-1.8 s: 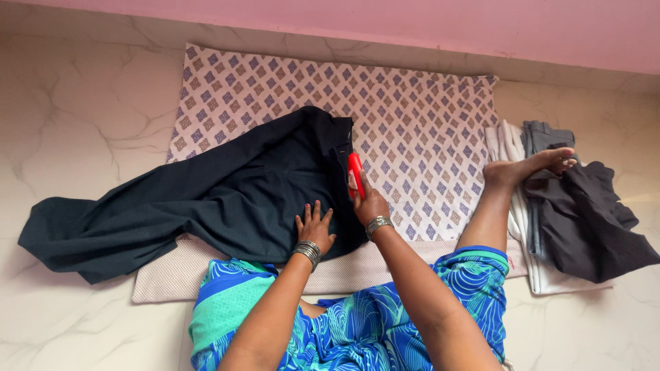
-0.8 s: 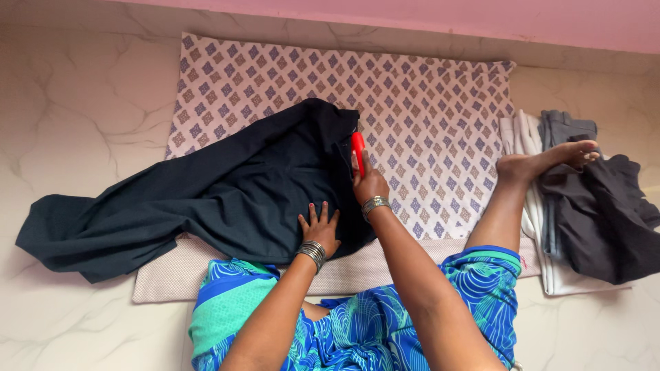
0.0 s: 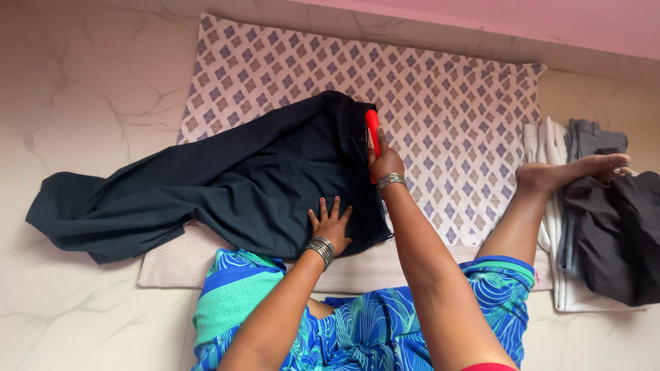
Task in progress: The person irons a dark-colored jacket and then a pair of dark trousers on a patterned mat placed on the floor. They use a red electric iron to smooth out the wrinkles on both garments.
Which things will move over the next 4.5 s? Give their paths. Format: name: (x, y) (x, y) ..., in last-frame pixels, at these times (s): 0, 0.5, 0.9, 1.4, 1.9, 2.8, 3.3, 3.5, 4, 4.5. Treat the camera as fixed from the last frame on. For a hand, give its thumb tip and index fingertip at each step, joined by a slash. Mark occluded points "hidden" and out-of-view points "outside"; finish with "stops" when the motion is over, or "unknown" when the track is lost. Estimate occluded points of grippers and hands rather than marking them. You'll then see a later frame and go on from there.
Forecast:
red electric iron: (371, 134) (383, 171) (382, 182) (375, 140) (370, 133) (383, 182) (378, 137) (378, 135) (390, 178) (409, 199)
left hand: (349, 242)/(350, 207) (348, 244)/(351, 209) (348, 244)/(350, 208) (349, 242)/(350, 207) (349, 242)/(349, 206) (350, 242)/(351, 207) (349, 242)/(350, 206) (349, 241)/(350, 205) (353, 244)/(355, 209) (354, 252)/(361, 245)
right hand: (373, 153)/(382, 127) (383, 188)/(394, 162) (385, 199)/(393, 175) (375, 157)/(385, 133) (373, 148)/(382, 126) (383, 197)/(394, 175) (377, 150)/(387, 129) (377, 147)/(387, 127) (391, 193)/(402, 168) (416, 202)/(433, 182)

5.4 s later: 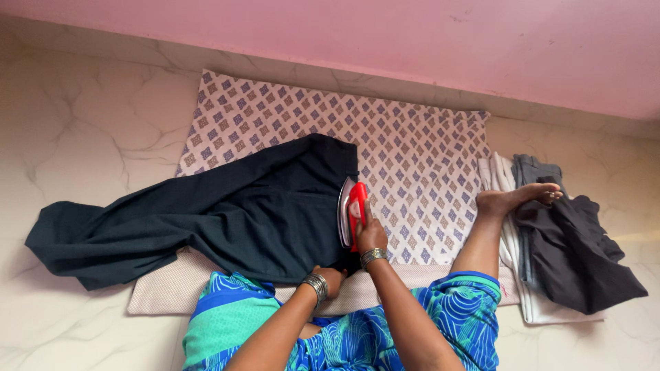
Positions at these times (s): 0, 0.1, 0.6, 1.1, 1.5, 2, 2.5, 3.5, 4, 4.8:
red electric iron: (353, 212) (351, 205) (348, 177) (348, 174) (355, 197) (360, 220) (359, 235) (353, 198) (354, 180) (343, 217)
left hand: (330, 288)/(346, 271) (332, 289)/(346, 271) (335, 290)/(347, 271) (337, 291)/(347, 274) (342, 291)/(349, 275) (343, 283)/(344, 275) (328, 272)/(329, 253) (333, 258)/(326, 234) (330, 264)/(324, 232) (323, 265)/(317, 227)
right hand: (359, 222)/(367, 199) (358, 215)/(366, 193) (354, 182)/(362, 163) (356, 179)/(363, 159) (362, 201)/(370, 180) (367, 229)/(375, 205) (367, 244)/(374, 218) (361, 203)/(368, 182) (362, 186)/(370, 164) (351, 227)/(355, 199)

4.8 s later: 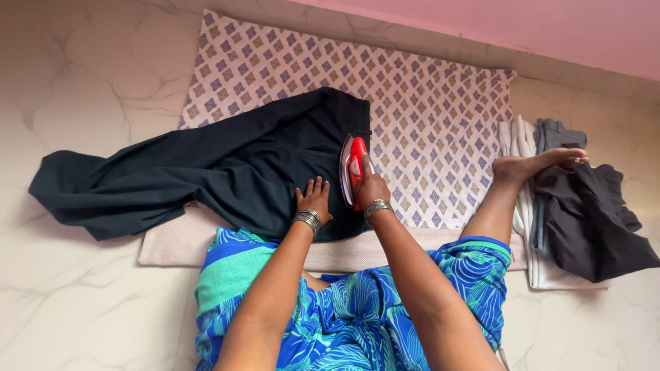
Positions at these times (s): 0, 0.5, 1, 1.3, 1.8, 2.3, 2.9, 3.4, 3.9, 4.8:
red electric iron: (354, 170) (354, 188) (336, 158) (330, 143) (326, 135) (327, 159) (335, 193) (334, 164) (331, 131) (338, 185)
left hand: (331, 218)/(326, 180) (318, 210)/(307, 180) (322, 212)/(312, 192) (323, 214)/(313, 197) (323, 216)/(313, 197) (317, 208)/(307, 198) (310, 215)/(303, 177) (311, 224)/(306, 180) stops
right hand: (362, 181)/(367, 152) (361, 201)/(366, 173) (344, 171)/(347, 144) (338, 150)/(340, 124) (334, 140)/(336, 114) (335, 167)/(338, 138) (343, 205)/(347, 175) (339, 173)/(346, 149) (336, 139)/(343, 114) (340, 199)/(350, 170)

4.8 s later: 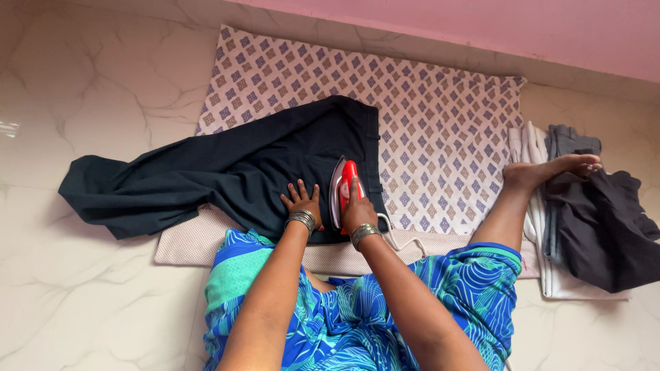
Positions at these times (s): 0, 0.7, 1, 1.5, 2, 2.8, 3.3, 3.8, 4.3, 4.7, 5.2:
red electric iron: (344, 191) (343, 169) (345, 146) (345, 137) (345, 175) (346, 139) (342, 139) (334, 175) (313, 203) (293, 188) (288, 198)
left hand: (322, 228)/(315, 184) (330, 223)/(322, 183) (330, 225)/(320, 186) (331, 224)/(321, 186) (332, 224)/(322, 186) (330, 226)/(322, 187) (328, 226)/(320, 188) (319, 221)/(311, 192) (273, 207)/(257, 189) (278, 213)/(266, 199) (260, 212)/(247, 198)
right hand: (346, 204)/(357, 175) (345, 182)/(356, 154) (343, 154)/(356, 130) (346, 147)/(358, 117) (343, 188)/(360, 156) (342, 145)/(362, 120) (341, 148)/(356, 117) (342, 184)/(345, 154) (328, 212)/(320, 182) (306, 193)/(297, 167) (305, 204)/(287, 176)

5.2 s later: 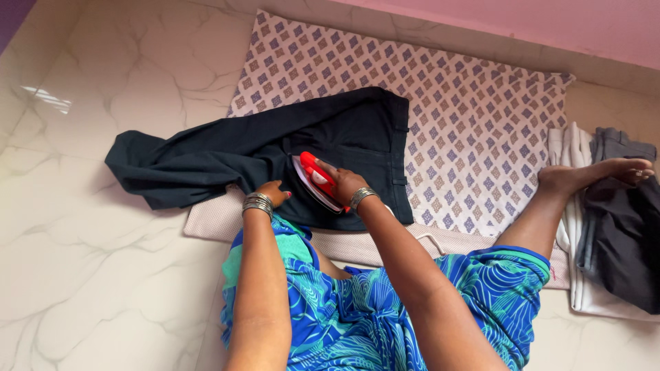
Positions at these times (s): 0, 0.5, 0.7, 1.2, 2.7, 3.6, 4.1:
red electric iron: (318, 181) (332, 222) (327, 221) (312, 193) (359, 187) (362, 239) (473, 198)
left hand: (289, 194)/(278, 181) (270, 197)/(264, 195) (277, 199)/(275, 191) (271, 191)/(272, 197) (306, 226)/(302, 179) (303, 208)/(309, 184) (337, 245)/(340, 204)
right hand: (334, 189)/(318, 159) (352, 225)/(329, 207) (348, 222)/(326, 204) (327, 192)/(317, 170) (375, 185)/(374, 168) (375, 234)/(373, 221) (468, 208)/(468, 207)

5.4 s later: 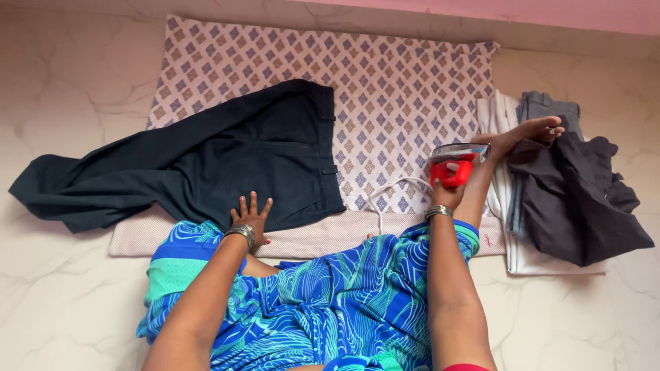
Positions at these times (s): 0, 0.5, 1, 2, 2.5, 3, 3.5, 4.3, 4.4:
dark navy trousers: (227, 161) (227, 161) (223, 172) (263, 231) (269, 231) (268, 226) (287, 194) (288, 189) (290, 189)
left hand: (269, 243)/(271, 199) (321, 232)/(316, 197) (328, 207)/(330, 200) (338, 235)/(336, 232) (241, 180)/(245, 162) (213, 153)/(217, 151) (233, 78)/(232, 58) (276, 147)/(270, 141) (271, 144)/(265, 139)
right hand: (435, 173)/(459, 166) (413, 209)/(422, 199) (361, 217)/(355, 210) (375, 213)/(366, 223) (364, 225)/(360, 214) (368, 220)/(368, 204) (383, 180)/(398, 163) (385, 187)/(406, 167) (385, 187)/(406, 167)

